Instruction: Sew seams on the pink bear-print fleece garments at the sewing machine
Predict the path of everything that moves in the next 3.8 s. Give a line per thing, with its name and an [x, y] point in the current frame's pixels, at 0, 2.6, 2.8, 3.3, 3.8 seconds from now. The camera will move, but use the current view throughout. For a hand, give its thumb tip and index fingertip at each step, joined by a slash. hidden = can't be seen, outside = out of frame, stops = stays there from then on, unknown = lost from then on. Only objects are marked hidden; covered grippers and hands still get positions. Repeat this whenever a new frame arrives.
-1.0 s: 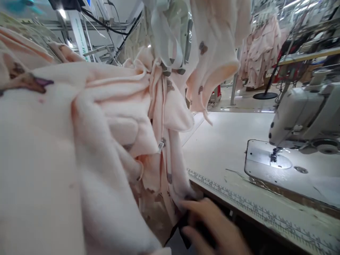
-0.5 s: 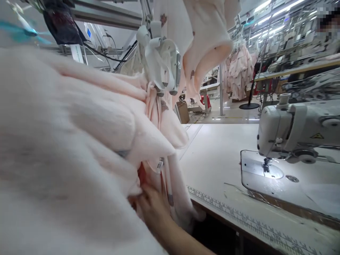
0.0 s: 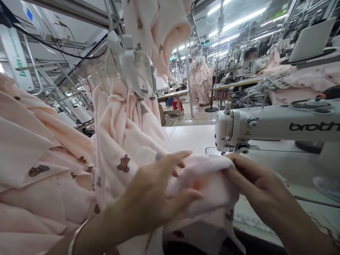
pink bear-print fleece garment: [154, 163] [171, 153] [170, 152] [173, 150] [179, 152]
left hand: [172, 170]/[176, 151] [216, 185]/[214, 187] [213, 182]/[210, 183] [229, 191]/[229, 186] [242, 184]/[237, 188]

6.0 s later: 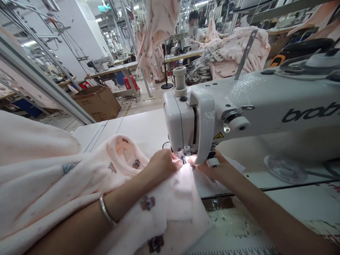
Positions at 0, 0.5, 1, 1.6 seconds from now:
pink bear-print fleece garment: [101, 181] [97, 182] [94, 184] [98, 184]

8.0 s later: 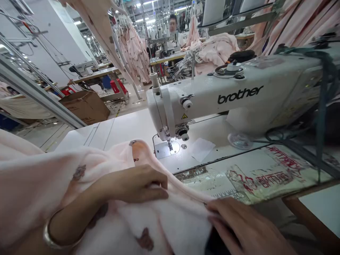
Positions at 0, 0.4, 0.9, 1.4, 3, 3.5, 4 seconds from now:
pink bear-print fleece garment: [90, 181] [90, 193] [100, 183] [101, 175] hidden [98, 166] [94, 170]
left hand: [165, 194]/[161, 199] [195, 204]/[193, 188] [191, 189]/[187, 187] [186, 182]/[182, 186] unknown
right hand: [216, 216]/[210, 220] [210, 195]/[209, 201] [198, 185]/[199, 183] [195, 179]/[195, 179] unknown

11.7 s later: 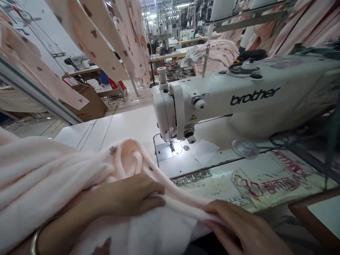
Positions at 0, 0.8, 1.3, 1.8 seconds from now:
pink bear-print fleece garment: [90, 181] [96, 190] [100, 191] [95, 192]
left hand: [162, 199]/[154, 206] [202, 209]/[197, 194] [198, 195]/[194, 197] [187, 191]/[186, 193]
right hand: [213, 212]/[210, 216] [212, 195]/[213, 194] [217, 189]/[213, 191] [198, 192]/[201, 196]

